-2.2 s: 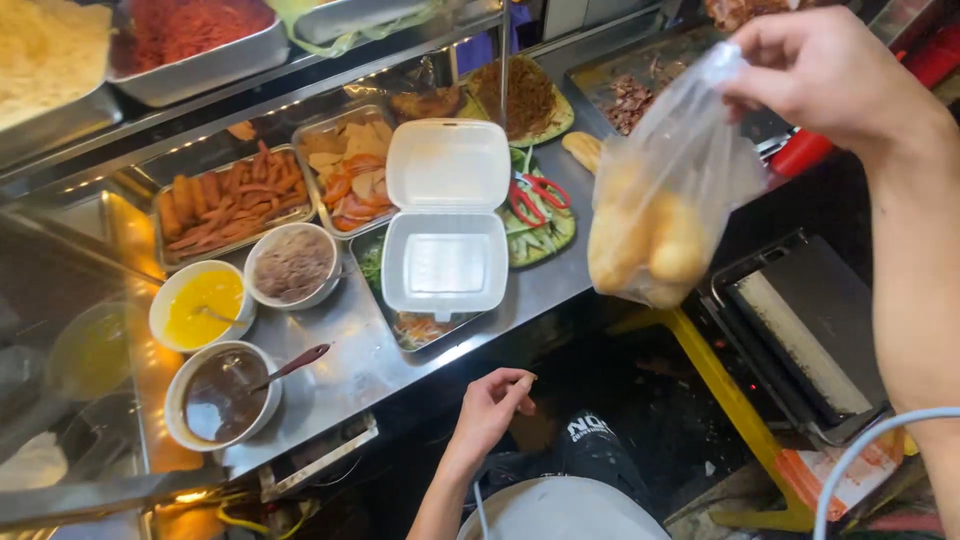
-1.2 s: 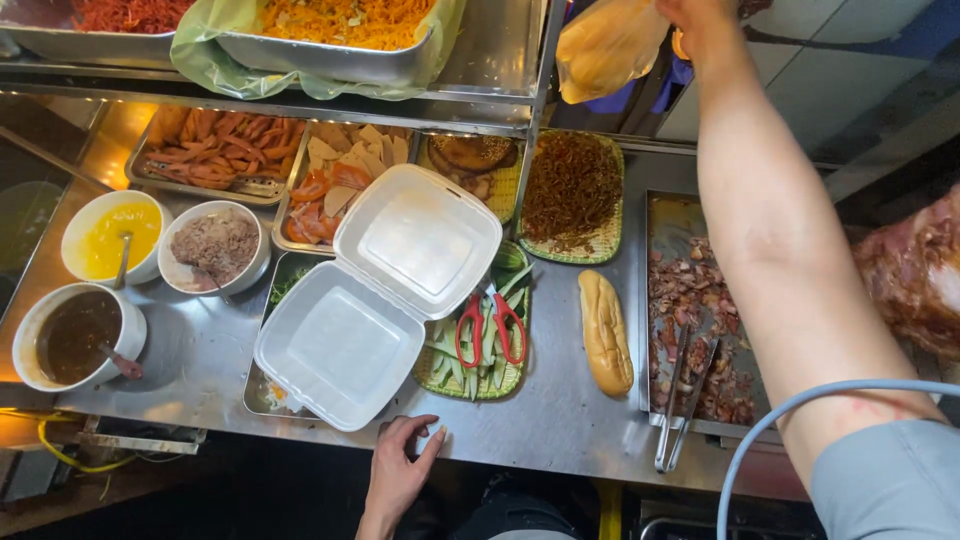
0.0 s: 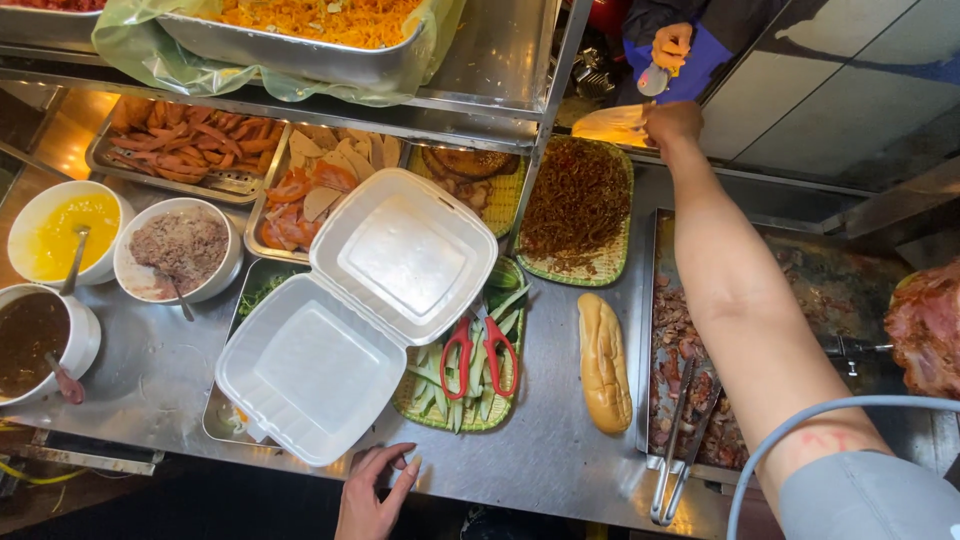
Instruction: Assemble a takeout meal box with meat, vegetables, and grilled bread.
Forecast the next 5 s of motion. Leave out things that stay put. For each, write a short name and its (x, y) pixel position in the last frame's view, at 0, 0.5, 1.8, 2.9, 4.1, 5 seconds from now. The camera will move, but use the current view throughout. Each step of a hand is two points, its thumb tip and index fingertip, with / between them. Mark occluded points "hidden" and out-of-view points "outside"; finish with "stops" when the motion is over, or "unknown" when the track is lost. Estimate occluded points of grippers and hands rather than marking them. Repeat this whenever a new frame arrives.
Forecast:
white foam takeout box: (360, 314) (360, 314) (383, 301) (305, 372) stops
red-handled scissors: (478, 349) (478, 349) (484, 324) (553, 427) (419, 446) (418, 427)
small bunch of cucumber strips: hidden hidden hidden (447, 324) (368, 311) (312, 314)
left hand: (414, 468)/(410, 449) (418, 471)/(411, 451) (313, 263)/(312, 261) (439, 341)/(435, 328) (347, 312)/(349, 312) (298, 327)/(283, 310)
right hand: (645, 104)/(648, 114) (667, 89)/(663, 96) (462, 368)/(493, 337) (539, 461)/(554, 427) (414, 463)/(393, 450) (389, 444)/(402, 424)

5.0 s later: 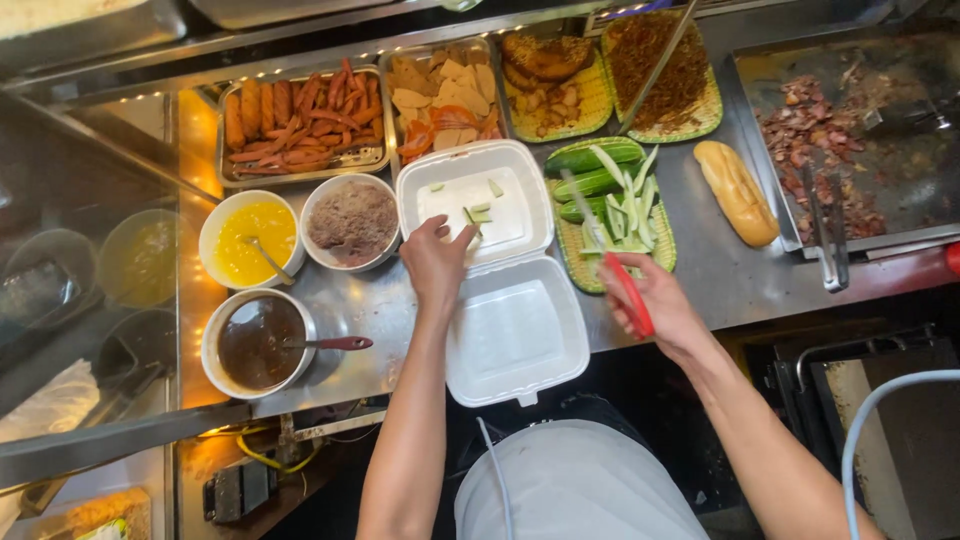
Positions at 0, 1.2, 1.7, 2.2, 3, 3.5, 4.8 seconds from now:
white foam takeout box: (494, 267) (519, 291) (502, 326) (505, 306) (520, 304) (513, 302) (453, 329)
red-handled scissors: (614, 270) (690, 277) stops
metal tongs: (825, 228) (844, 196) (455, 155) (492, 177) (546, 159) (525, 183) (459, 129)
small bunch of cucumber strips: (478, 212) (498, 233) (483, 265) (476, 250) (485, 252) (478, 250) (404, 283)
pale pork roll slice: hidden hidden (422, 147) (416, 166) (456, 242) (449, 242) (367, 276)
red-edged pork slice: hidden hidden hidden hidden (483, 162) (458, 196) (390, 272)
left hand: (472, 226)/(449, 219) (453, 278)/(456, 283) (436, 296)/(432, 280) (431, 288)/(432, 274) (446, 303)/(441, 283) (439, 302)/(434, 280) (358, 356)/(349, 326)
right hand: (605, 282)/(598, 273) (822, 229)/(838, 225) (481, 173)/(485, 148) (522, 196)/(521, 180) (578, 168)/(568, 152) (565, 192)/(554, 175) (482, 150)/(480, 125)

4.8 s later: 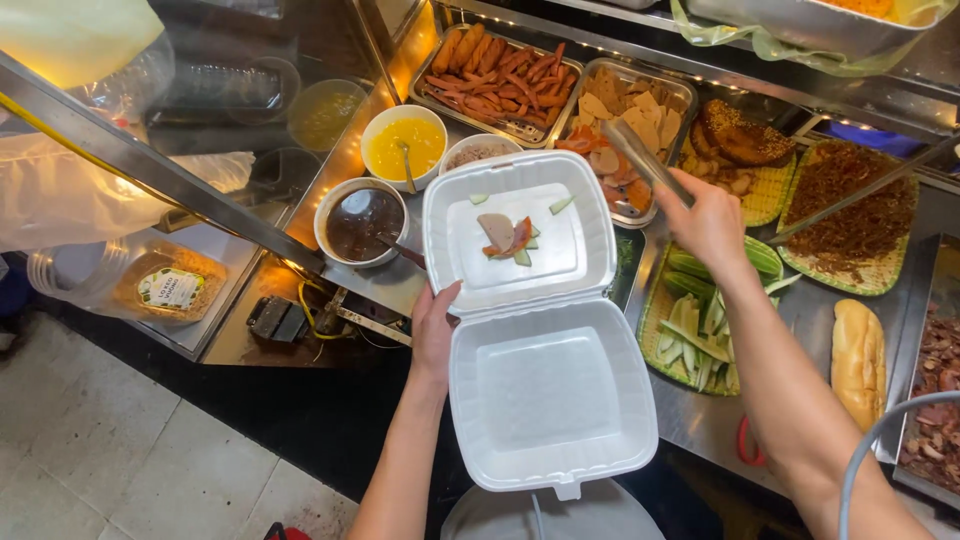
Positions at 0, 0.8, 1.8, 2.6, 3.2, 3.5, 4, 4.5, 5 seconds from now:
white foam takeout box: (535, 314) (423, 269) (576, 324) (631, 328) (535, 396) (477, 429) (454, 414) (453, 384) (508, 381)
metal tongs: (645, 160) (527, 73) (690, 268) (614, 205) (705, 330) (662, 360) (545, 384) (512, 393) (498, 450)
small bunch of cucumber strips: (523, 252) (401, 202) hidden hidden hidden hidden hidden hidden hidden
pale pork roll slice: (497, 229) (375, 183) (595, 244) (611, 231) (526, 306) (441, 347) (416, 340) (416, 313) hidden
red-edged pork slice: (518, 237) (393, 189) hidden (635, 246) (549, 316) (463, 349) (439, 342) (439, 319) hidden
red sausage strips: hidden (521, 84) (604, 255) (618, 261) (534, 336) (456, 372) (430, 365) (429, 339) (488, 340)
pinch of pickled carrot and radish shreds: hidden hidden hidden hidden hidden (548, 320) (520, 325) (508, 291) (473, 322)
left hand: (453, 284)/(457, 258) (330, 237)/(343, 220) (536, 276)/(523, 255) (547, 273)/(546, 251) (466, 366)/(461, 343) (402, 432)/(392, 409) (375, 418)/(367, 395) (375, 387)/(368, 362) (425, 380)/(419, 350)
right hand: (653, 188)/(663, 168) (576, 110)/(571, 83) (696, 313)/(691, 285) (699, 283)/(733, 256) (710, 370)/(724, 337) (666, 368)/(670, 332) (583, 373)/(580, 345) (587, 366)/(592, 332) (594, 403)/(595, 356)

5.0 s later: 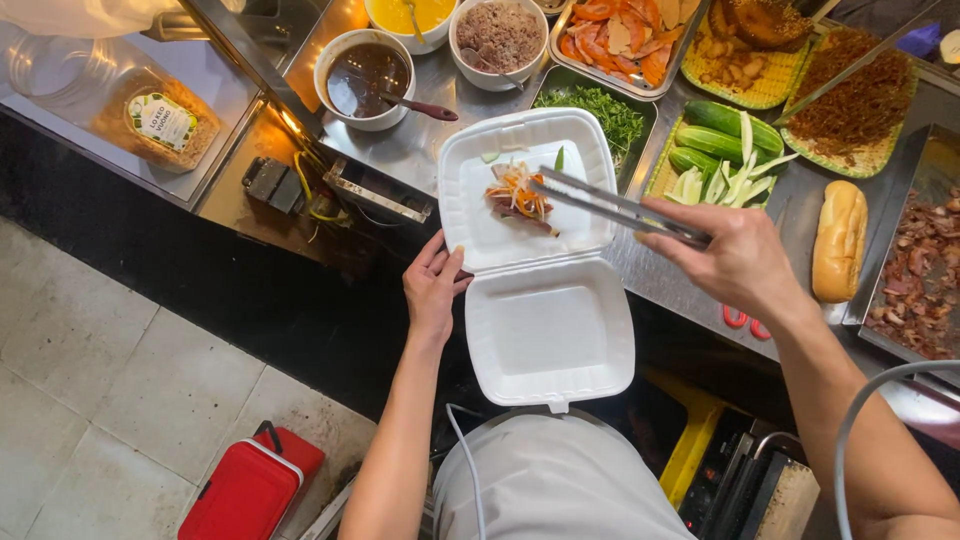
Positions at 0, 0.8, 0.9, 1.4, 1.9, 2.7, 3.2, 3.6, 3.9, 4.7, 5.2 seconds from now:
white foam takeout box: (537, 261) (585, 254) (584, 245) (582, 214) (588, 215) (588, 215) (588, 215) (588, 215) (588, 215) (588, 215) (584, 231)
red-handled scissors: (744, 318) (744, 318) (744, 318) (744, 318) (744, 318) (744, 318) (782, 325) (661, 261) (630, 223) (775, 271) (783, 289)
metal tongs: (618, 207) (671, 229) (639, 206) (598, 103) (647, 91) outside outside outside outside outside outside
red sausage strips: (523, 213) (579, 205) (572, 195) (562, 148) (578, 139) (608, 150) (614, 112) (625, 100) (606, 134) (608, 150) (586, 172)
pinch of pickled carrot and radish shreds: (514, 186) (571, 176) (571, 169) (582, 142) (596, 149) (596, 149) (596, 149) (596, 149) (596, 149) (596, 149) (586, 158)
left hand: (462, 251)/(451, 227) (511, 235)/(500, 213) (508, 223)/(497, 204) (516, 176)/(509, 157) (559, 148)/(546, 123) (584, 143)/(579, 140) (586, 119)/(585, 117) (598, 109)/(600, 107) (589, 133)/(591, 132) (561, 136)/(554, 121) (540, 171)/(527, 157)
right hand: (649, 242)/(650, 200) (680, 266)/(672, 229) (675, 257)/(666, 223) (661, 196)/(671, 170) (675, 194)/(675, 169) (890, 300)/(922, 295) (784, 308)/(776, 315) (700, 236)/(649, 247) (652, 201)/(615, 219) (764, 261)/(785, 259) (900, 326)/(947, 328)

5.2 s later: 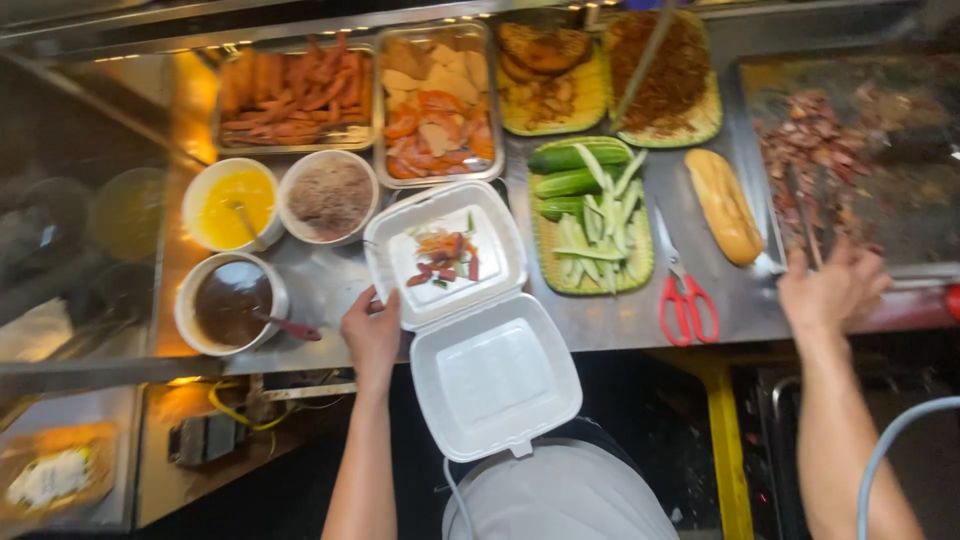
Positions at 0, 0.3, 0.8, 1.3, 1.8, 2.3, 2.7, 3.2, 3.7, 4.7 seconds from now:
white foam takeout box: (471, 315) (473, 313) (492, 307) (504, 261) (520, 227) (504, 230) (513, 237) (487, 255) (543, 260) (672, 266)
metal tongs: (811, 218) (821, 196) (575, 177) (555, 98) (559, 110) (569, 93) (531, 134) (557, 112) (635, 199) (827, 132)
red sausage strips: (438, 270) (433, 270) (441, 258) (448, 216) (468, 191) (450, 196) (463, 198) (434, 220) (503, 216) (641, 226)
pinch of pickled carrot and radish shreds: (439, 245) (432, 242) (451, 233) (457, 190) (470, 168) (452, 175) (466, 174) (438, 196) (514, 188) (620, 193)
roast pork piece: hidden hidden hidden (534, 81) (516, 84) (471, 137) (487, 143) (453, 160) (544, 149) (669, 148)
roast pork piece: hidden hidden hidden hidden hidden (516, 77) (494, 139) (469, 166) (556, 161) (685, 157)
roast pork piece: hidden hidden hidden hidden hidden hidden hidden (536, 97) (484, 166) (610, 182)
left hand: (394, 295)/(378, 285) (390, 297)/(376, 284) (402, 293)/(397, 264) (407, 252)/(395, 220) (433, 221)/(422, 198) (418, 226)/(409, 203) (427, 229)/(412, 203) (401, 254)/(388, 227) (461, 243)/(461, 217) (608, 268)/(600, 245)
right hand: (784, 258)/(824, 241) (802, 245)/(821, 244) (599, 205)/(621, 182) (573, 127)/(583, 106) (579, 149)/(587, 127) (592, 131)/(604, 109) (565, 173)/(569, 147) (583, 146)/(590, 126) (637, 261)/(661, 229) (799, 173)/(820, 145)

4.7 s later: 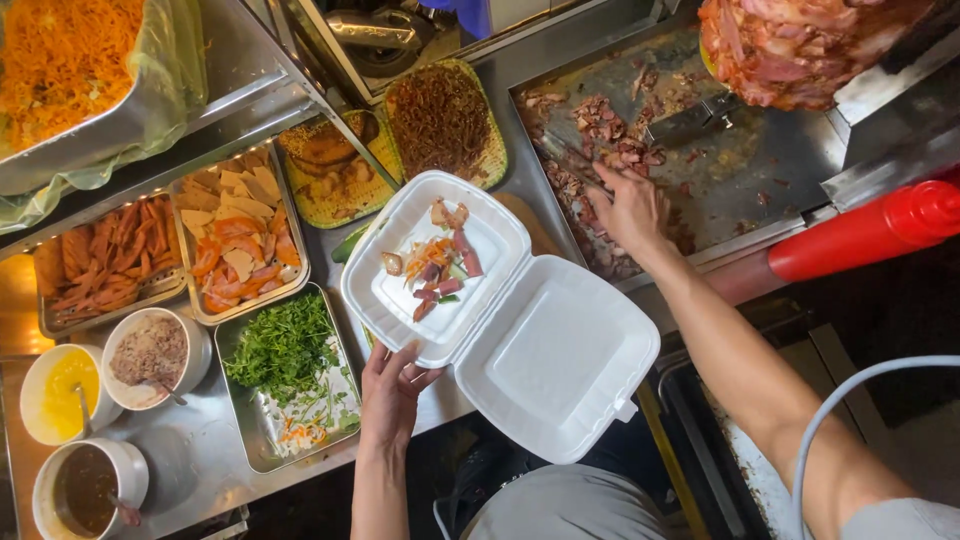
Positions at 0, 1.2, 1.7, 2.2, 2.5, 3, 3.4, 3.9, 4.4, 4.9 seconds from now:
white foam takeout box: (494, 314) (534, 256) (576, 251) (410, 369) (145, 459) (52, 503) (60, 449) (108, 406) (99, 442) (75, 440)
metal tongs: (571, 159) (610, 106) (611, 194) (446, 270) outside outside outside outside outside outside
red sausage strips: (437, 294) (480, 229) (514, 224) (324, 361) (42, 472) outside outside (33, 402) (33, 424) hidden
pinch of pickled carrot and radish shreds: (429, 256) (479, 198) (517, 184) (299, 321) outside outside outside outside hidden hidden
roast pork piece: (439, 213) (497, 163) (542, 144) (309, 267) outside outside outside outside outside outside
roast pork piece: (458, 216) (512, 168) (561, 149) (330, 267) (16, 371) outside outside (7, 319) (13, 338) outside
roast pork piece: (393, 262) (446, 194) (484, 178) (262, 329) outside outside outside outside outside outside
pinch of grilled meat shavings: (555, 145) (570, 87) (531, 194) (319, 323) (28, 436) outside outside (17, 380) (22, 410) hidden
left hand: (411, 347)/(408, 321) (450, 266)/(446, 244) (480, 263)/(479, 237) (296, 427)/(289, 376) outside/(15, 481) outside outside outside outside/(0, 394) outside
right hand: (590, 187)/(599, 156) (626, 138)/(632, 113) (629, 236)/(634, 199) (490, 291)/(476, 242) outside outside outside outside (12, 462)/outside outside

